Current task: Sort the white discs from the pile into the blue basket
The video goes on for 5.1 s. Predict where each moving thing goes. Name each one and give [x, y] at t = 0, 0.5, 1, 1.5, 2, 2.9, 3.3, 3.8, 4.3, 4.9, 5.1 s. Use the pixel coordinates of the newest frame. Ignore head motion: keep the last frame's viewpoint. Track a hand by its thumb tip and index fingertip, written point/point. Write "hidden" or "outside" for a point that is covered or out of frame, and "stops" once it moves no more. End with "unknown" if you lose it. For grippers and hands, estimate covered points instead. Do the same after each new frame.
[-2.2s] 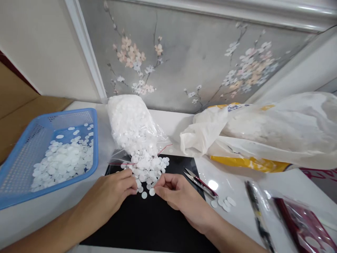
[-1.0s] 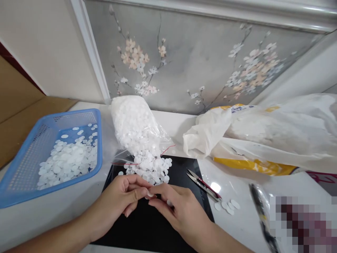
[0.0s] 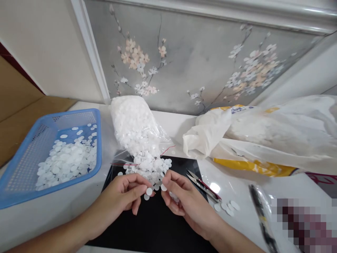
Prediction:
red-handled thread snips: [204, 186] [204, 186] [204, 186] [204, 186] [204, 186] [203, 197] [177, 212] [172, 212] [171, 211] [172, 211] [178, 203]
small white disc: [149, 191] [135, 187] [131, 187] hidden hidden hidden hidden hidden hidden hidden hidden
small white disc: [146, 197] [146, 197] [147, 198] [151, 197] [154, 201] [158, 204] [157, 202] [159, 207] stops
left hand: [151, 184]/[151, 189] [138, 181]/[136, 188] [139, 172]/[145, 184] [140, 186]/[143, 192] [159, 198]/[157, 195] [162, 201]/[160, 205] [163, 198]/[162, 202] [166, 202]/[162, 208] [167, 203]/[162, 209] [168, 204]/[163, 210] [165, 201]/[162, 208]
right hand: [162, 176]/[169, 188] [159, 183]/[166, 188] [150, 202]/[150, 201] [158, 195]/[155, 202] [157, 199]/[151, 202] [192, 191]/[204, 201] [175, 211]/[166, 208] [170, 211]/[174, 220] [170, 212]/[175, 224] [171, 214]/[177, 226] [178, 203]/[182, 213]

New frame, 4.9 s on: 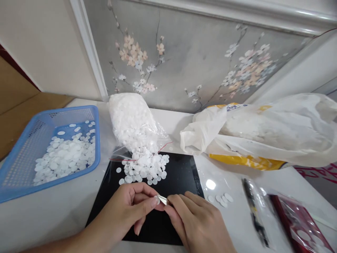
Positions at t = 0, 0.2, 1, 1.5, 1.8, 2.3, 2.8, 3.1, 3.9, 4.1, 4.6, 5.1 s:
red-handled thread snips: [168, 202] [174, 195] [184, 184] [191, 178] stops
left hand: [165, 195]/[160, 202] [162, 193]/[159, 201] [121, 165]/[120, 172] [140, 182]/[142, 182] [140, 196]/[147, 188] [146, 189]/[148, 197] [154, 181]/[148, 190] [155, 186]/[147, 191] [144, 175]/[148, 180] [139, 198]/[136, 197] [130, 178]/[131, 176] [138, 195]/[140, 196]
right hand: [167, 205]/[174, 217] [174, 194]/[178, 205] [169, 177]/[168, 176] [169, 187]/[166, 185] [163, 184]/[161, 182] [165, 183]/[162, 190] [163, 179]/[167, 190] [159, 182]/[163, 192] [160, 188]/[159, 187] [164, 184]/[168, 191] [166, 196]/[162, 197] [170, 188]/[163, 193]

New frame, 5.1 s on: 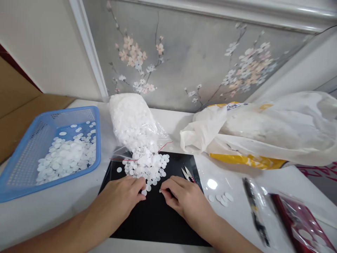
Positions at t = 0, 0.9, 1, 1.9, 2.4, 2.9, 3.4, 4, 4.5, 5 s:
small white disc: hidden hidden hidden [148, 189] [145, 193] [135, 182] [135, 180] hidden hidden hidden
small white disc: hidden hidden hidden hidden [148, 188] [148, 188] [147, 190] [157, 189] [161, 184] [160, 184]
small white disc: hidden hidden hidden hidden hidden hidden hidden [143, 181] [147, 184] [144, 190]
left hand: [138, 194]/[140, 195] [150, 187]/[142, 193] [149, 186]/[140, 191] [142, 195]/[142, 199] [149, 185]/[146, 186] [140, 172]/[144, 178] [138, 166]/[142, 175] [140, 182]/[143, 183] [149, 173]/[143, 186] [147, 181]/[150, 191]
right hand: [170, 188]/[163, 193] [158, 186]/[158, 188] [159, 184]/[157, 188] [159, 175]/[162, 186] [157, 187]/[157, 191] [157, 187]/[161, 194] [146, 192]/[148, 190] [157, 179]/[168, 191] [162, 176]/[166, 187] [158, 180]/[162, 186]

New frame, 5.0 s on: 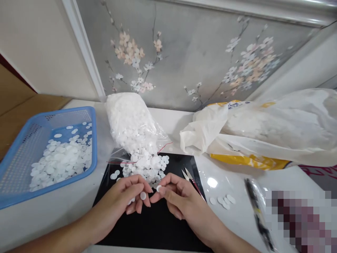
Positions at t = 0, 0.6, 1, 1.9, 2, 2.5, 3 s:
small white disc: [159, 188] [154, 191] [150, 194] hidden hidden hidden hidden
small white disc: hidden hidden hidden [150, 186] [150, 186] [155, 186] [155, 192]
left hand: [146, 185]/[150, 196] [156, 191]/[154, 201] [152, 192]/[144, 204] [130, 157]/[122, 181] [135, 166]/[134, 179] [145, 183]/[147, 183] [140, 173]/[133, 183]
right hand: [157, 185]/[162, 190] [154, 191]/[163, 205] [159, 182]/[161, 195] [157, 187]/[157, 191] [158, 188]/[159, 194] [160, 183]/[160, 187] [161, 189]/[161, 197]

